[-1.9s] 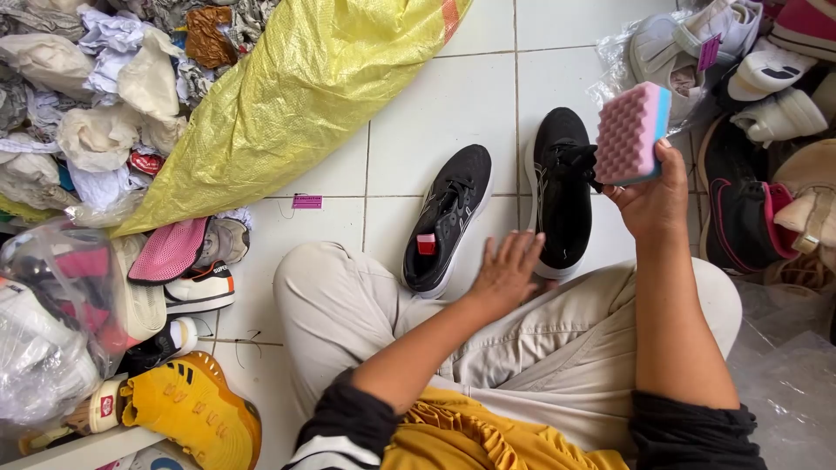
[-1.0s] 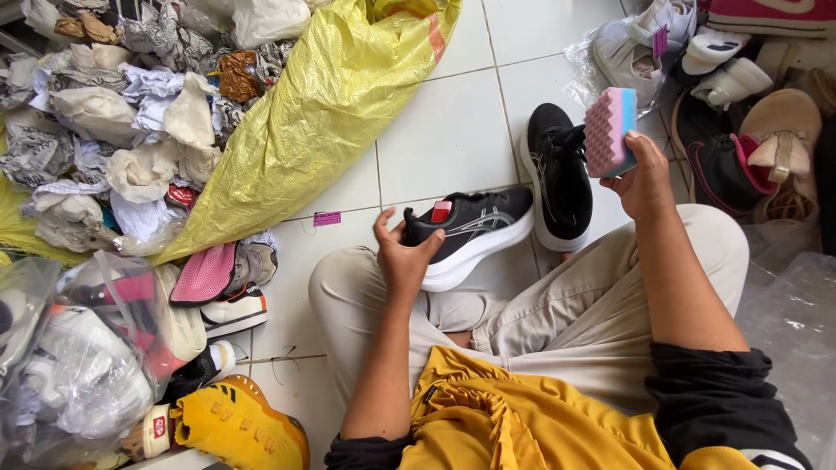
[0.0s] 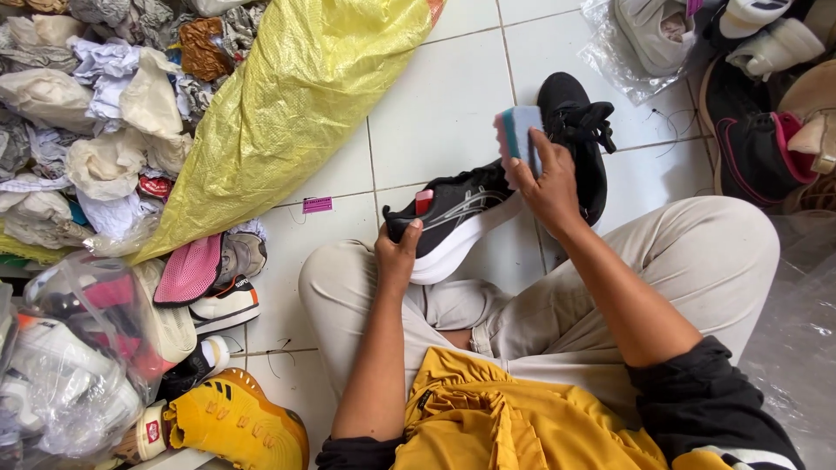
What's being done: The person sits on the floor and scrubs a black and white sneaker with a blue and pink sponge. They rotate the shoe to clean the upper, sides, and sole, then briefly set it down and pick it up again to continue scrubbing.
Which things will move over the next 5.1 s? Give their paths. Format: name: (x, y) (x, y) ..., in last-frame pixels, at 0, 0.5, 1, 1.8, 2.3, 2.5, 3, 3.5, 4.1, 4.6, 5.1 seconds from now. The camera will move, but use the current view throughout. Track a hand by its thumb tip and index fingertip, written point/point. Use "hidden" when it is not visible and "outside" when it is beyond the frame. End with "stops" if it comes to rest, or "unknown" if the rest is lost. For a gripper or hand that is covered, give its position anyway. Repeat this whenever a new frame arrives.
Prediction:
blue and pink sponge: (520, 144) (519, 164) (471, 200) (465, 159) (487, 177) (448, 206) (407, 251) (419, 252) (486, 212) (426, 259) (484, 162)
black and white sneaker with red tag: (455, 219) (448, 220) (444, 218) (442, 215) (440, 215) (448, 209) (456, 201) (455, 198) (449, 205) (455, 201) (449, 213)
left hand: (420, 219)/(408, 219) (403, 211)/(400, 210) (392, 210)/(398, 211) (376, 204)/(383, 208) (373, 209)/(384, 212) (374, 209)/(386, 212) (378, 209)/(392, 209) (373, 205)/(386, 205) (375, 207)/(383, 206) (374, 207)/(386, 207) (385, 207)/(394, 207)
right hand: (514, 161)/(533, 129) (501, 187)/(521, 156) (453, 226)/(473, 195) (475, 176)/(485, 147) (474, 211)/(496, 170) (436, 245)/(458, 199) (408, 293)/(416, 239) (432, 267)/(419, 236) (460, 242)/(489, 207) (417, 297)/(429, 246) (486, 175)/(497, 145)

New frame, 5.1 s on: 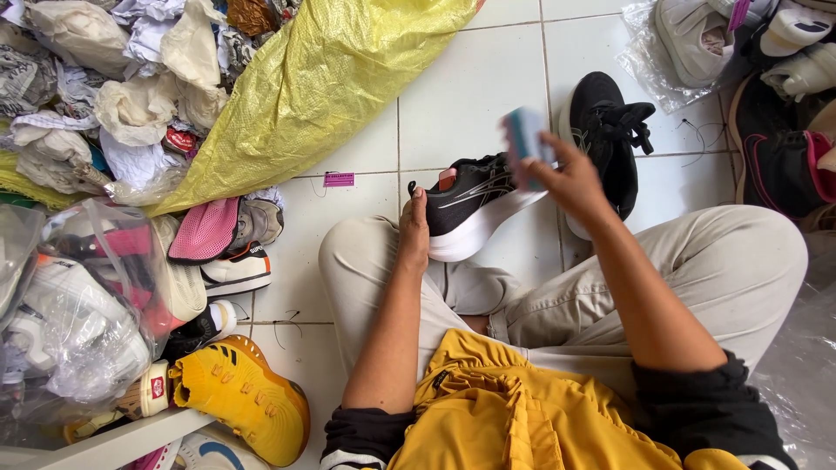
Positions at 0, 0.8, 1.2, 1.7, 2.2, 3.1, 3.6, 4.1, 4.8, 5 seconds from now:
blue and pink sponge: (525, 150) (518, 176) (482, 202) (448, 236) (562, 161) (442, 236) (526, 153) (552, 143) (433, 204) (428, 213)
black and white sneaker with red tag: (479, 200) (484, 205) (500, 195) (495, 193) (484, 203) (490, 187) (473, 199) (475, 197) (494, 184) (495, 185)
right hand: (527, 162)/(539, 135) (496, 200)/(525, 171) (466, 235)/(487, 194) (443, 275)/(452, 228) (549, 179)/(584, 154) (431, 264)/(455, 218) (521, 175)/(549, 137) (516, 177)/(586, 135) (423, 251)/(459, 184) (419, 254)/(453, 191)

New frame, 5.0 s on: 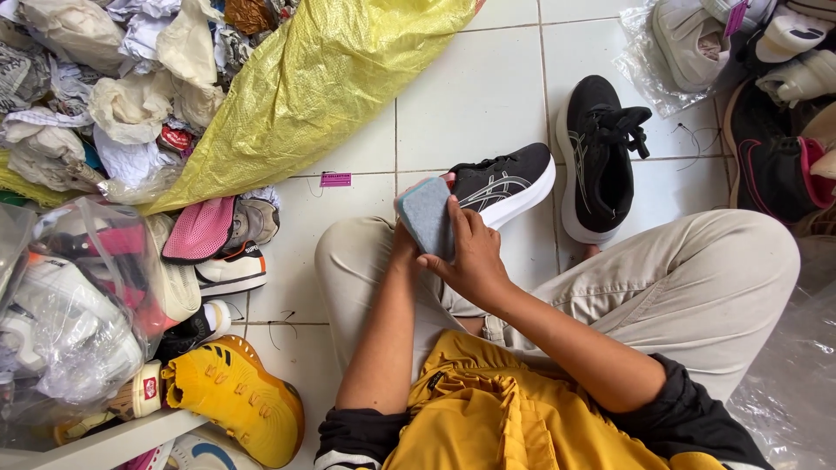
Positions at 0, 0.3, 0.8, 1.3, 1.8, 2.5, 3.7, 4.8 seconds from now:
blue and pink sponge: (427, 218) (480, 174) (527, 177) (447, 239) (481, 202) (508, 195) (543, 174) (464, 235)
black and white sneaker with red tag: (494, 191) (478, 208) (474, 203) (487, 190) (484, 193) (480, 214) (474, 207) (497, 193)
left hand: (413, 186)/(431, 186) (413, 187)/(429, 187) (410, 186)/(427, 187) (403, 186)/(426, 189) (405, 186)/(426, 187) (432, 198)/(439, 189) (411, 190)/(428, 186) (426, 183)/(442, 179)
right hand: (417, 260)/(452, 197) (482, 205)/(493, 165) (509, 202)/(535, 174) (440, 279)/(453, 231) (495, 212)/(489, 204) (490, 214)/(520, 188) (524, 181)/(556, 171) (480, 236)/(473, 230)

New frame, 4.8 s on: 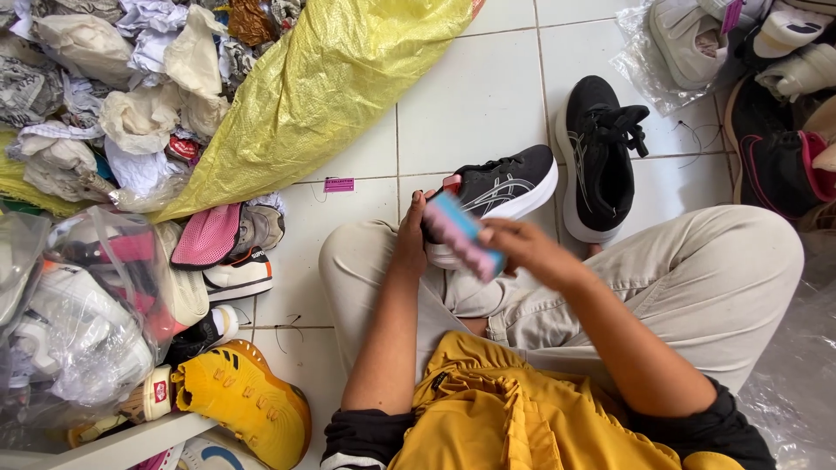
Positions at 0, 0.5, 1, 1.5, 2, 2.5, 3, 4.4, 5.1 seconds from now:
blue and pink sponge: (464, 236) (547, 169) (477, 210) (451, 250) (479, 244) (547, 175) (564, 161) (512, 209) (496, 301)
black and white sneaker with red tag: (496, 195) (479, 209) (496, 194) (497, 195) (501, 203) (499, 223) (488, 209) (484, 230) (497, 225)
left hand: (426, 186)/(442, 182) (421, 193)/(432, 188) (416, 192)/(432, 187) (418, 186)/(436, 186) (428, 206)/(432, 199) (492, 262)/(456, 201) (472, 259)/(486, 232) (432, 232)/(445, 221) (442, 235)/(455, 224)
right hand: (479, 237)/(473, 231) (524, 182)/(555, 169) (461, 247)/(484, 208) (447, 290)/(454, 241) (500, 254)/(475, 234) (531, 194)/(563, 178) (560, 169)/(583, 155) (518, 246)/(516, 210) (524, 298)/(505, 257)

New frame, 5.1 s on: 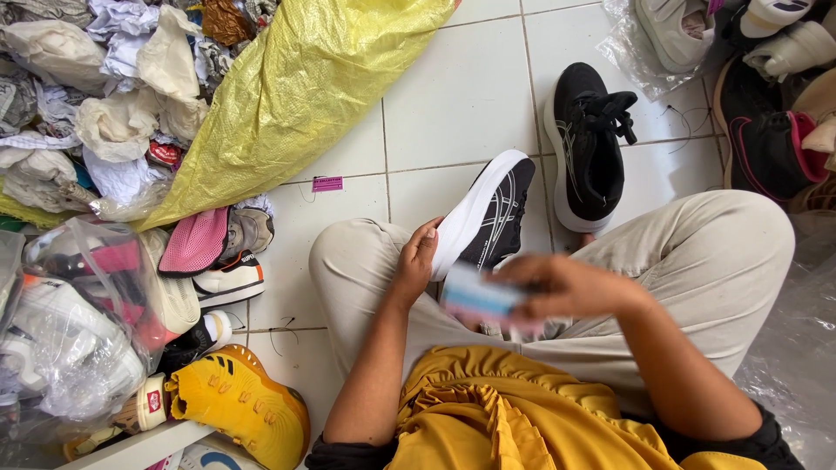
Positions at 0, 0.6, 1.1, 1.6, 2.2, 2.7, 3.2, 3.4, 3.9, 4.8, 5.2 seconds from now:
blue and pink sponge: (486, 298) (504, 187) (457, 260) (535, 135) (505, 161) (452, 230) (483, 211) (522, 147) (484, 197) (473, 314) (481, 247)
black and white sneaker with red tag: (486, 219) (474, 230) (486, 214) (477, 225) (474, 224) (486, 203) (471, 200) (468, 210) (467, 213) (463, 201) (455, 193)
left hand: (431, 231)/(443, 220) (412, 223)/(439, 213) (413, 223)/(438, 213) (419, 222)/(431, 208) (417, 219)/(434, 206) (405, 220)/(424, 204) (397, 214)/(408, 204) (403, 213)/(411, 203) (408, 214)/(414, 204) (396, 212)/(404, 203) (410, 223)/(407, 201)
right hand: (514, 294)/(494, 252) (512, 223)/(507, 183) (474, 301)/(450, 257) (533, 148)/(545, 120) (512, 183)/(508, 157) (475, 267)/(454, 230) (513, 225)/(489, 206) (525, 163)/(531, 138) (496, 232)/(485, 195) (506, 345)/(476, 313) (493, 284)/(486, 231)

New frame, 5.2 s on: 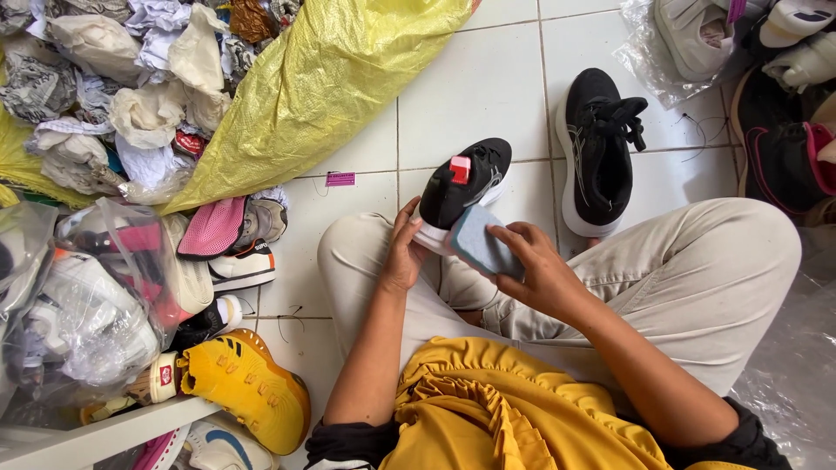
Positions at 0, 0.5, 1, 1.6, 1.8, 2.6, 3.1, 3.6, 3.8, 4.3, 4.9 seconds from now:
blue and pink sponge: (485, 243) (430, 208) (491, 170) (509, 160) (465, 161) (455, 247) (483, 166) (437, 241) (433, 256) (427, 221) (427, 209)
black and white sneaker with red tag: (464, 191) (472, 170) (454, 187) (451, 184) (449, 195) (465, 182) (451, 196) (463, 180) (455, 182) (464, 174) (460, 168)
left hand: (418, 217)/(417, 197) (446, 233)/(429, 195) (432, 224)/(421, 195) (426, 222)/(419, 196) (431, 222)/(421, 194) (439, 229)/(424, 194) (435, 224)/(422, 194) (431, 233)/(410, 196) (412, 219)/(403, 194) (421, 222)/(397, 195) (414, 223)/(398, 213)
right hand: (495, 280)/(491, 227) (449, 226)/(425, 209) (499, 204)/(498, 167) (509, 203)/(520, 152) (487, 194)/(462, 156) (480, 285)/(450, 231) (496, 214)/(499, 144) (470, 276)/(434, 223) (470, 291)/(430, 235) (447, 266)/(429, 205) (450, 236)/(420, 191)

